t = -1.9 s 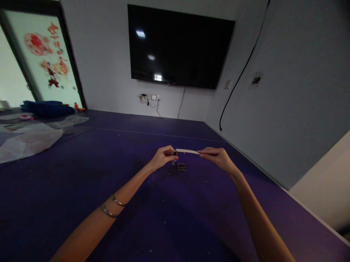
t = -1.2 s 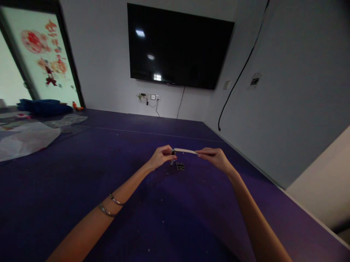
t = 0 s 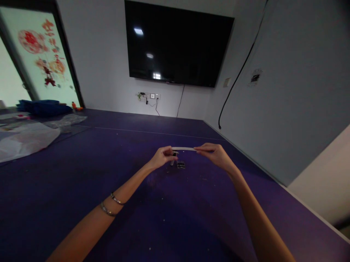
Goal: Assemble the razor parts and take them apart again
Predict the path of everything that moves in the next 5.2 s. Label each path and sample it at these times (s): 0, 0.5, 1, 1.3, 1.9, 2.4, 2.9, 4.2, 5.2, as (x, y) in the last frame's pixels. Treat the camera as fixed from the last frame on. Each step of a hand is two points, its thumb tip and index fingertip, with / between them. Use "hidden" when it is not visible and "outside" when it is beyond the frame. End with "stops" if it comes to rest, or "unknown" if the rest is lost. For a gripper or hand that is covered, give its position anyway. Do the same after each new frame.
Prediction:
white cleaning brush: (188, 148) (194, 139) (187, 144) (185, 152) (182, 159) (181, 162) (183, 159) (182, 161) (180, 166)
black and silver razor handle: (173, 158) (172, 159) (165, 153) (167, 154) (169, 153) (169, 153) (170, 154) (173, 156) (172, 157)
left hand: (178, 159)/(175, 155) (177, 156)/(173, 155) (170, 149)/(171, 152) (169, 150)/(172, 151) (171, 152)/(173, 152) (172, 152)/(174, 152) (173, 153)/(174, 152) (176, 154)/(177, 154) (176, 156)/(176, 154)
right hand: (198, 151)/(193, 148) (203, 145)/(200, 138) (191, 154)/(189, 146) (189, 163)/(187, 153) (184, 171)/(184, 161) (182, 175)/(182, 163) (183, 174)/(183, 162) (180, 177)/(182, 164) (178, 179)/(181, 166)

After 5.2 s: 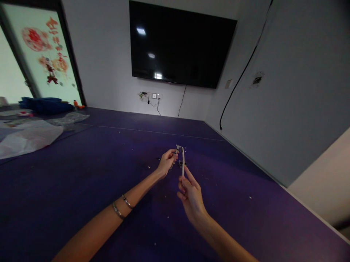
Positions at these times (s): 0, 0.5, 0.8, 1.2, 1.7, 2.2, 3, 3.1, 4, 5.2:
white cleaning brush: (183, 164) (186, 160) (184, 165) (187, 165) (192, 152) (191, 153) (191, 154) (192, 153) (191, 153) (190, 156)
left hand: (179, 155)/(179, 153) (179, 156)/(180, 155) (177, 156)/(179, 154) (177, 155)/(180, 155) (174, 153)/(178, 153) (175, 151)/(175, 158) (178, 153)/(176, 163) (179, 154)/(176, 163) stops
right hand: (182, 177)/(185, 165) (184, 176)/(186, 163) (183, 179)/(185, 167) (185, 180)/(187, 167) (193, 167)/(191, 160) unknown

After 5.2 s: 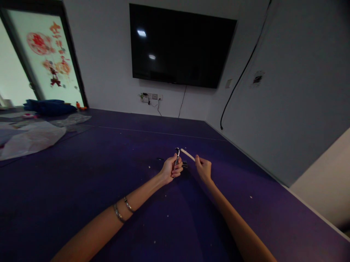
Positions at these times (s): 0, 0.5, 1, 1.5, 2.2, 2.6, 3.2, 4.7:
white cleaning brush: (190, 156) (193, 154) (193, 145) (190, 151) (190, 155) (192, 154) (185, 156) (181, 159)
left hand: (178, 154)/(179, 163) (177, 153)/(179, 161) (179, 156)/(179, 159) (179, 156)/(183, 155) (180, 156)/(182, 156) (180, 156)/(181, 156) (180, 155)/(180, 155) (179, 156)/(177, 159)
right hand: (196, 156)/(197, 166) (200, 155)/(201, 164) (198, 148)/(199, 157) (198, 153)/(196, 154) (199, 156)/(196, 156) (201, 155)/(199, 156) (187, 165)/(188, 168) (180, 169)/(177, 169)

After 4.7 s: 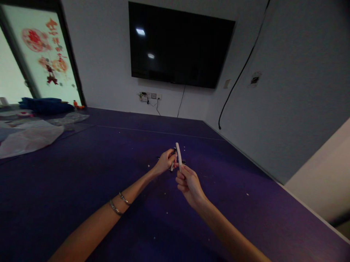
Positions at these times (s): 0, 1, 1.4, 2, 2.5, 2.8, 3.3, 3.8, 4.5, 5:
white cleaning brush: (180, 158) (179, 161) (179, 161) (190, 145) (183, 149) (181, 151) (180, 153) stops
black and silver razor handle: (173, 159) (173, 160) (173, 160) (169, 157) (171, 161) (170, 163) stops
left hand: (178, 155)/(176, 158) (178, 154)/(176, 157) (178, 154)/(176, 157) (173, 150)/(173, 151) (175, 155)/(176, 155) (174, 156)/(175, 157) (174, 159)/(175, 160) stops
right hand: (179, 167)/(177, 167) (178, 169)/(178, 170) (179, 169)/(178, 170) (188, 146)/(187, 145) (185, 150)/(188, 156) (184, 151)/(187, 159) (183, 153)/(185, 157) stops

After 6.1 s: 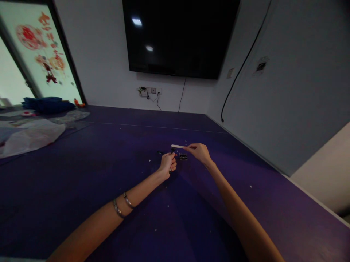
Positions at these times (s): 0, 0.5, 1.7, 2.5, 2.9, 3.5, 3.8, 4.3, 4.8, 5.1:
white cleaning brush: (182, 147) (182, 148) (186, 144) (180, 166) (178, 167) stops
black and silver razor handle: (172, 160) (171, 161) (170, 155) (168, 145) (169, 146) (169, 149) (169, 150) (170, 150) (170, 150) (171, 154)
left hand: (175, 152)/(175, 155) (174, 153)/(175, 155) (175, 148)/(175, 152) (173, 140)/(174, 142) (174, 141)/(175, 144) (174, 143)/(175, 147) (174, 144)/(175, 147) (174, 145)/(176, 147) (173, 145)/(176, 147) (174, 148)/(176, 148)
right hand: (184, 148)/(186, 150) (184, 149)/(186, 152) (188, 148)/(188, 149) (180, 160)/(181, 164) (178, 163)/(180, 166) (185, 155)/(183, 155) (185, 156)/(184, 155) (185, 153)/(182, 151) (186, 153)/(182, 149) (186, 149)/(182, 146)

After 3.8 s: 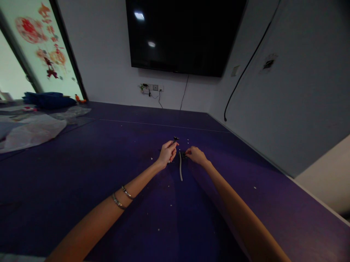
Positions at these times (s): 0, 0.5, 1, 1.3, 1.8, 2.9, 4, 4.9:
black and silver razor handle: (172, 148) (173, 149) (173, 149) (174, 152) (179, 156) (179, 156) (177, 150) (176, 156)
small dark razor blade cartridge: hidden (185, 148) (185, 147) (184, 145) (183, 144) (181, 145) (178, 135) (173, 149)
left hand: (178, 143)/(178, 146) (178, 143)/(178, 146) (176, 144)/(179, 146) (177, 147)/(179, 146) (183, 156)/(181, 153) (183, 155)/(182, 153) (178, 144)/(179, 142) (160, 143)/(164, 142)
right hand: (187, 155)/(186, 154) (188, 152)/(185, 150) (189, 152)/(185, 148) (188, 148)/(184, 144) (187, 146)/(182, 143) (186, 146)/(181, 146) (187, 141)/(184, 142) (177, 158)/(178, 159)

